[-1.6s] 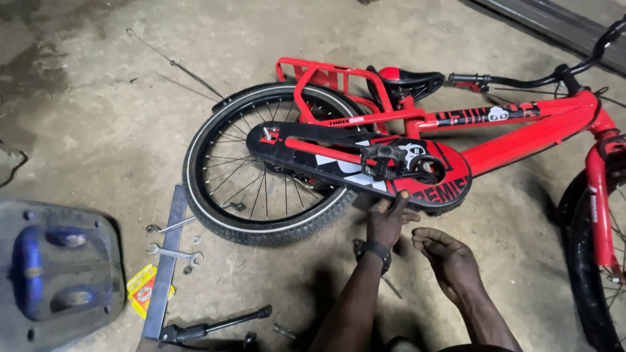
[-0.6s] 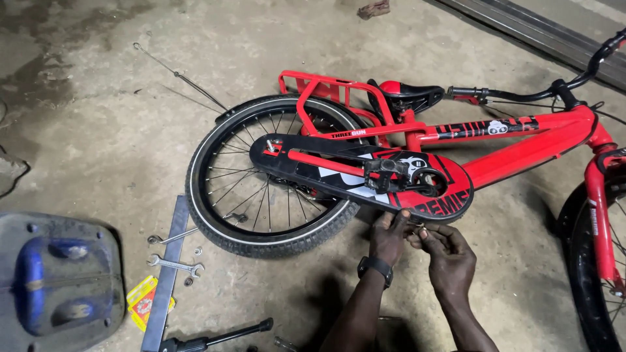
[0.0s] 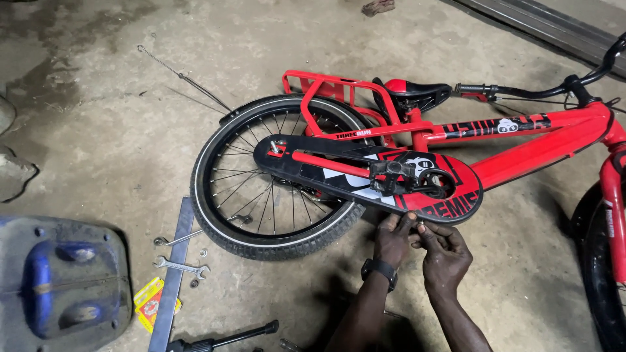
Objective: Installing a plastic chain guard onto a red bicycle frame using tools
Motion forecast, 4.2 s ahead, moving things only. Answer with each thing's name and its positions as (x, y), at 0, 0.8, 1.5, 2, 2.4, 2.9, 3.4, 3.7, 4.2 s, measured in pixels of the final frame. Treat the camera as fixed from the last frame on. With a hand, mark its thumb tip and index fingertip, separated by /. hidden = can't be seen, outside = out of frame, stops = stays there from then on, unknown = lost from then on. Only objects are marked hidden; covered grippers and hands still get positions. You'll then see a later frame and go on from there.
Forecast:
screwdriver: hidden hidden hidden hidden hidden hidden hidden (449, 286) (433, 278)
right hand: (424, 229)/(428, 227) (421, 226)/(424, 228) (427, 221)/(422, 220) (427, 224)/(417, 222) (428, 227)/(418, 222) (413, 271)/(400, 268) (416, 300)/(414, 281) (471, 313)/(467, 306) (426, 310)/(445, 285)

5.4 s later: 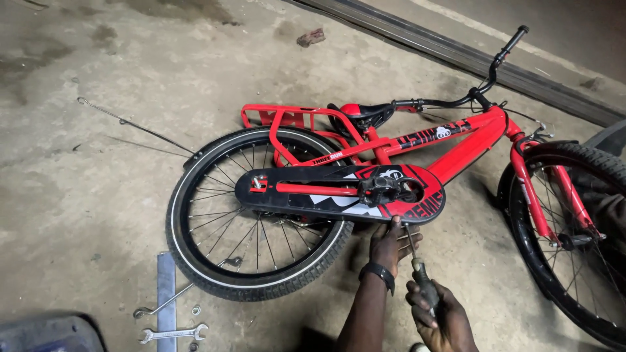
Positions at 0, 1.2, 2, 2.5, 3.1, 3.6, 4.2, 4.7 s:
screwdriver: (418, 266) (411, 265) (412, 264) (411, 267) (409, 266) (411, 264) (402, 265) (406, 262)
right hand: (434, 283)/(416, 284) (420, 274)/(406, 279) (419, 276)/(410, 272) (421, 276)/(411, 273) (411, 275)/(404, 279) (419, 273)/(410, 269) (414, 268)/(393, 270) (413, 267)/(399, 267)

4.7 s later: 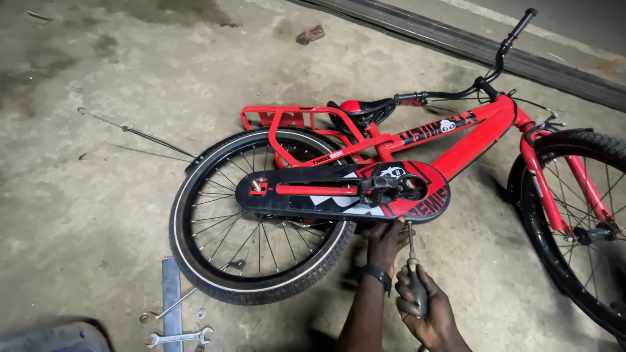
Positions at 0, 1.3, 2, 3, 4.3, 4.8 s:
left hand: (400, 222)/(404, 219) (395, 220)/(397, 218) (394, 221)/(397, 219) (392, 222)/(394, 218) (358, 215)/(356, 224) (365, 214)/(364, 212)
right hand: (421, 269)/(406, 269) (413, 272)/(406, 271) (411, 270)/(401, 274) (413, 265)/(397, 269) (367, 136)/(371, 138) (342, 145)/(357, 154)

